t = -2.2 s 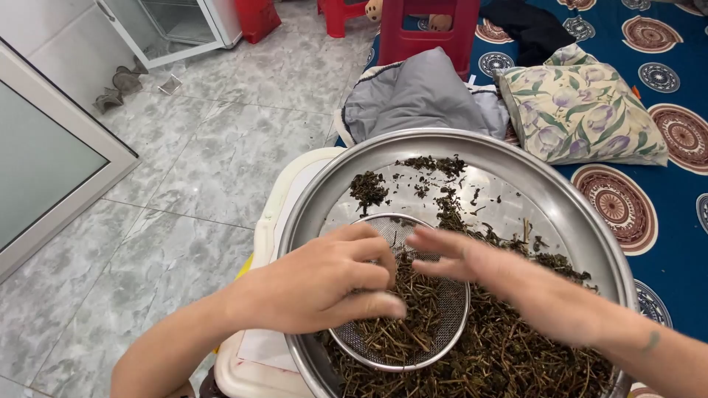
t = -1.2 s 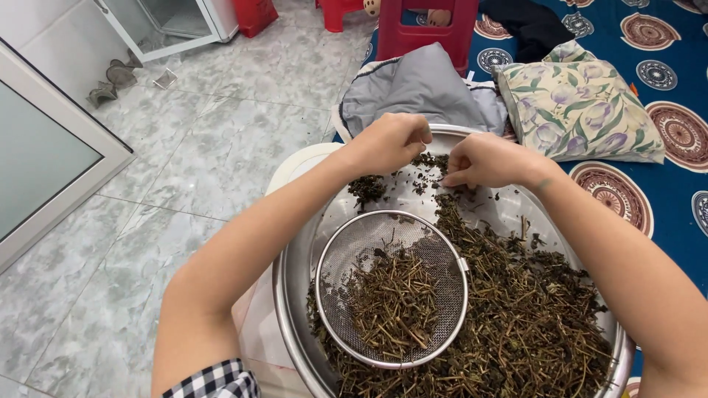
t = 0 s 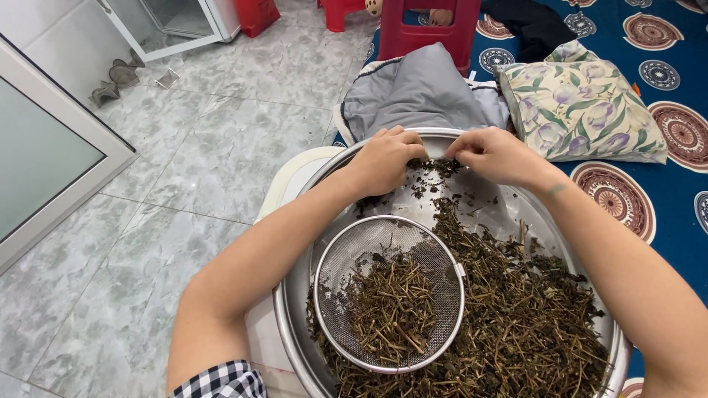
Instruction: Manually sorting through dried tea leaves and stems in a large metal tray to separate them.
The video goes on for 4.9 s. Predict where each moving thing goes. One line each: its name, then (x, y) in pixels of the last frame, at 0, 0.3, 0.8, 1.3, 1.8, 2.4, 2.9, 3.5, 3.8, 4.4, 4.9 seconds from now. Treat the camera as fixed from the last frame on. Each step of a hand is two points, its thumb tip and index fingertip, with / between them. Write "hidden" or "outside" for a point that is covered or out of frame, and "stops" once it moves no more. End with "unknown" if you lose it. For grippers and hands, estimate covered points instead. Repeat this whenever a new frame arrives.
small cluster of dark tea leaves: (435, 166) (435, 166) (436, 168) (432, 170) (429, 173) (429, 177) (427, 177) (427, 177) (427, 180) (421, 174) (424, 180)
left hand: (405, 159)/(423, 162) (401, 160)/(420, 160) (402, 161)/(429, 161) (403, 161)/(427, 163) (403, 163)/(431, 162) (405, 167)/(428, 166) (404, 167)/(427, 165) (404, 165)/(426, 165) (409, 165)/(439, 167) (401, 163)/(419, 162) (416, 174)/(434, 192)
right hand: (459, 161)/(447, 160) (465, 165)/(453, 167) (466, 164)/(450, 163) (454, 165)/(447, 163) (444, 165)/(455, 162) (475, 128)/(481, 139) (479, 169)/(473, 169) (451, 179)/(467, 175) (513, 109)/(504, 118) (449, 173)/(450, 169) (477, 124)/(476, 133)

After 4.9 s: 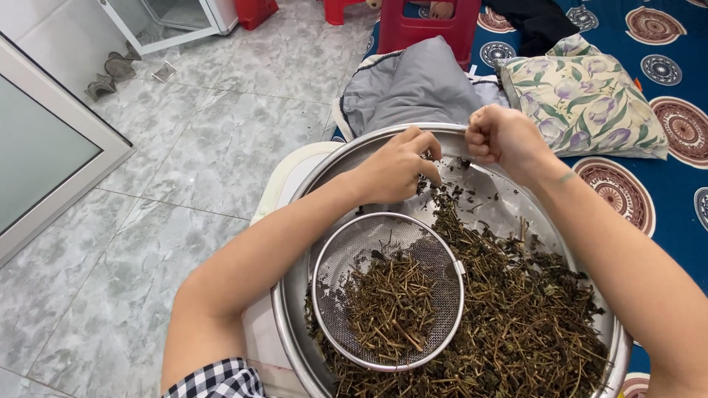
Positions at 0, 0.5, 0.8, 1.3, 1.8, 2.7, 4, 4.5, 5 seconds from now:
left hand: (416, 171)/(434, 189) (412, 164)/(443, 179) (399, 146)/(431, 141) (399, 146)/(424, 141) (400, 146)/(423, 142) (405, 151)/(422, 147) stops
right hand: (478, 119)/(477, 129) (474, 115)/(476, 127) (448, 170)/(446, 166) (445, 168)/(452, 166) (436, 173)/(446, 172) (452, 170)/(450, 160) (442, 174)/(428, 169) (433, 193)/(428, 189) (448, 179)/(441, 169)

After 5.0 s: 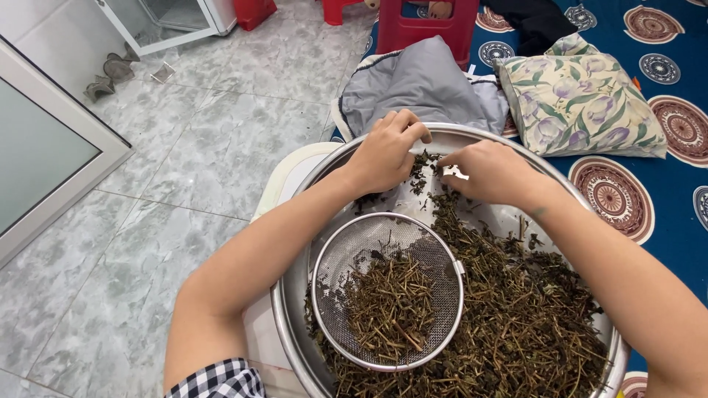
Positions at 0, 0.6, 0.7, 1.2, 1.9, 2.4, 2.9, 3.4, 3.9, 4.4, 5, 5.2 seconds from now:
left hand: (405, 154)/(421, 143) (404, 155)/(420, 146) (404, 155)/(421, 146) (405, 155)/(421, 155) (407, 157)/(432, 161) (413, 152)/(431, 162) (418, 150)/(416, 163) (415, 146)/(414, 159) (409, 144)/(414, 156) (418, 186)/(419, 169) (415, 157)/(419, 158) (410, 156)/(418, 160)
right hand: (448, 179)/(441, 169) (433, 171)/(438, 170) (438, 167)/(437, 163) (468, 113)/(465, 110) (454, 145)/(441, 149) (457, 155)/(445, 150) (450, 161)/(442, 155) (437, 172)/(436, 164) (439, 164)/(447, 159) (502, 105)/(487, 108) (446, 160)/(443, 154) (443, 167)/(446, 164)

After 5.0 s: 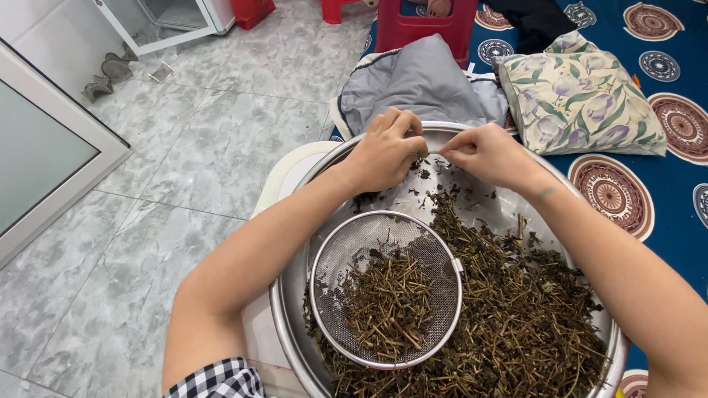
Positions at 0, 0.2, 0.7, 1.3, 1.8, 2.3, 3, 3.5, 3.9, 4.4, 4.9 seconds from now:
left hand: (414, 155)/(418, 156) (409, 155)/(417, 158) (413, 193)/(415, 176) (412, 161)/(431, 171) (406, 144)/(420, 152) (404, 148)/(420, 155) (398, 149)/(419, 151) (402, 147)/(419, 150) (392, 152)/(401, 150) (410, 168)/(411, 159) (412, 157)/(404, 160)
right hand: (445, 158)/(442, 153) (442, 165)/(445, 162) (461, 126)/(457, 128) (474, 105)/(477, 121) (439, 176)/(432, 171) (448, 147)/(447, 152) (440, 170)/(434, 165) (442, 171)/(445, 171) (446, 149)/(445, 151) (468, 133)/(457, 135) (446, 156)/(440, 152)

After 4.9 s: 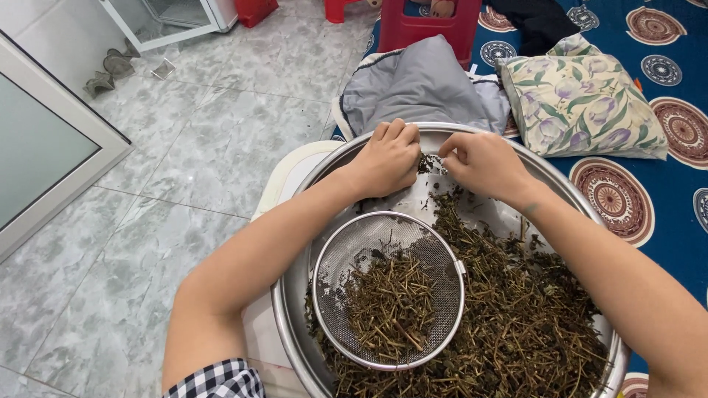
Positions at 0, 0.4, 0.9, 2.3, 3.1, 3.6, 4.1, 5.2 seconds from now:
small cluster of dark tea leaves: (426, 164) (426, 164) (426, 164) (420, 163) (403, 172) stops
left hand: (414, 158)/(406, 161) (412, 161)/(406, 153) (411, 166)/(403, 162) (414, 152)/(414, 143) (411, 129)/(416, 130) (376, 152)/(378, 156) (382, 155)/(386, 152) (402, 185)/(397, 165)
right hand: (448, 157)/(442, 154) (450, 162)/(446, 161) (447, 161)/(445, 162) (439, 179)/(423, 177) (435, 176)/(419, 168) (441, 166)/(433, 163) (443, 162)/(437, 157) (429, 269)/(389, 222)

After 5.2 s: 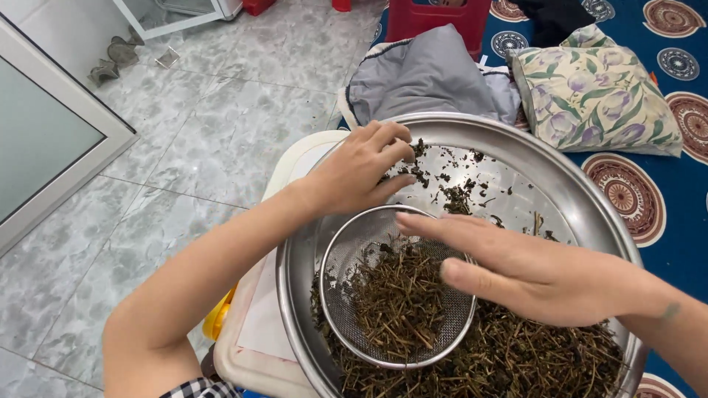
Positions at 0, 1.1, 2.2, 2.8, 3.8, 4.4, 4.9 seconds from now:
small cluster of dark tea leaves: (413, 165) hidden (419, 157) hidden hidden (359, 163) hidden
handful of dried tea leaves and stems: (457, 200) (457, 200) (457, 200) (457, 200) (457, 200) (461, 200) (448, 156)
left hand: (414, 180)/(408, 159) (422, 160)/(426, 151) (419, 178)/(424, 145) (436, 150)/(439, 145) (384, 176)/(380, 169) (447, 220)/(446, 173) (446, 162)/(446, 148)
right hand: (445, 269)/(402, 219) (530, 159)/(502, 148) (460, 153)/(454, 118) (498, 142)/(491, 112) (505, 201)/(497, 181) (465, 225)/(459, 179) (453, 165)/(452, 153)

